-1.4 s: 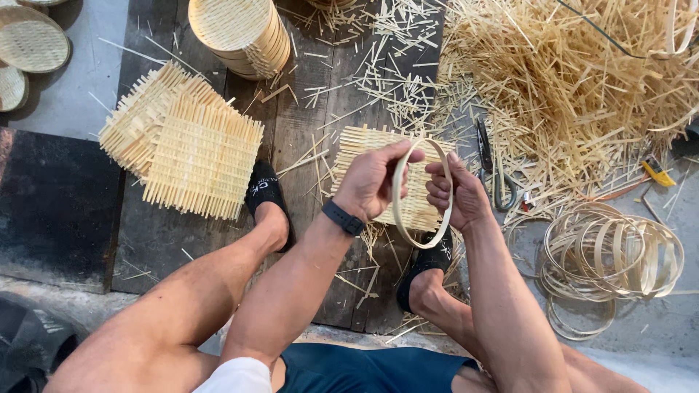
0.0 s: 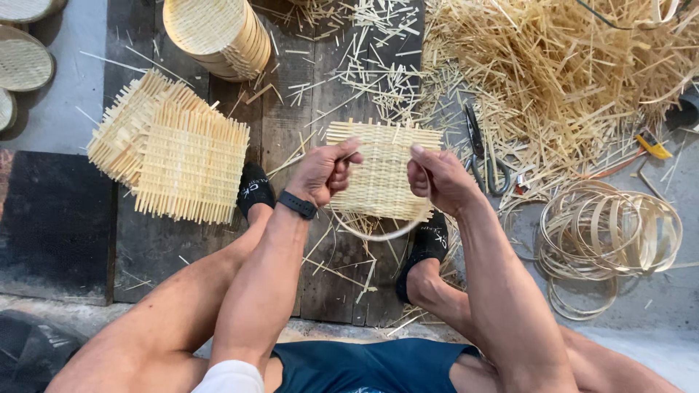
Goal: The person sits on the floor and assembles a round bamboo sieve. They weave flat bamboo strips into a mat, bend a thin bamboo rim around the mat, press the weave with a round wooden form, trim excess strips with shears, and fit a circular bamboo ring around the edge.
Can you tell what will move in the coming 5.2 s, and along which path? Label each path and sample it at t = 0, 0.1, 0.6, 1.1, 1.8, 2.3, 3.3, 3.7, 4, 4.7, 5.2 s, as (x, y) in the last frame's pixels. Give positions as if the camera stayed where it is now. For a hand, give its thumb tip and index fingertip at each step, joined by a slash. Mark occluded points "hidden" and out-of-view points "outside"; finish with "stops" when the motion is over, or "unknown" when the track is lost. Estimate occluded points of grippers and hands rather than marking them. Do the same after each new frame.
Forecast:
thin bamboo ring: (377, 202) (373, 182) (377, 176) (375, 175) (379, 177) (377, 181) (380, 183) (378, 180) hidden hidden hidden
large metal shears: (483, 153) (483, 153) (483, 153) (483, 153) (483, 153) (483, 153) (483, 153) (483, 153) (483, 153) (464, 186) (447, 195)
left hand: (352, 142)/(355, 159) (334, 125)/(345, 143) (344, 167)/(343, 154) (345, 163)/(341, 160) (348, 165)/(344, 161) (353, 158)/(350, 147) (379, 143)/(376, 150) (388, 154)/(384, 141) (371, 200)/(379, 191) (398, 192)/(396, 159) (395, 198)/(376, 156)
right hand: (417, 145)/(421, 170) (419, 151)/(410, 163) (412, 172)/(418, 168) (408, 174)/(416, 170) (411, 173)/(416, 173) (387, 186)/(403, 158) (387, 146)/(387, 153) (471, 134)/(476, 147) (504, 194)/(505, 192) (450, 211)/(454, 206) (419, 214)/(425, 219)

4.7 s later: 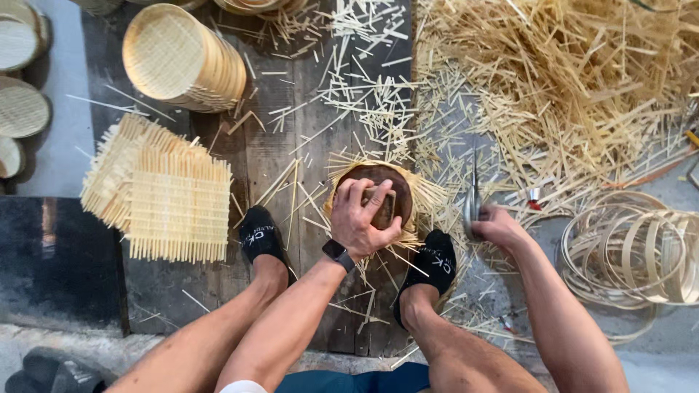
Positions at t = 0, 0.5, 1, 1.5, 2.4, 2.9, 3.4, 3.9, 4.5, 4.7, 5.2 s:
round dark wooden form: (374, 198) (375, 201) (377, 199) (386, 200) (386, 205) (381, 206) (383, 200) (383, 201) (383, 205) (381, 203) (378, 201)
large metal shears: (474, 199) (448, 222) (452, 223) (451, 206) (440, 192) (448, 196) (445, 196) (445, 193) (437, 192) (441, 193) (448, 189)
left hand: (394, 219)/(387, 185) (394, 221)/(367, 179) (394, 225)/(362, 180) (407, 224)/(383, 181) (386, 225)/(390, 183) (370, 224)/(400, 193) (387, 229)/(390, 189) (392, 225)/(365, 179) (389, 226)/(383, 180) (383, 228)/(384, 182) (394, 239)/(395, 193)
right hand: (460, 225)/(466, 218) (420, 240)/(428, 243) (439, 239)/(471, 234) (454, 220)/(481, 208) (449, 208)/(473, 196) (460, 199)/(474, 190) (457, 207)/(473, 188) (458, 204)/(477, 195) (443, 209)/(468, 190) (457, 201)/(470, 191) (457, 203)/(478, 193)

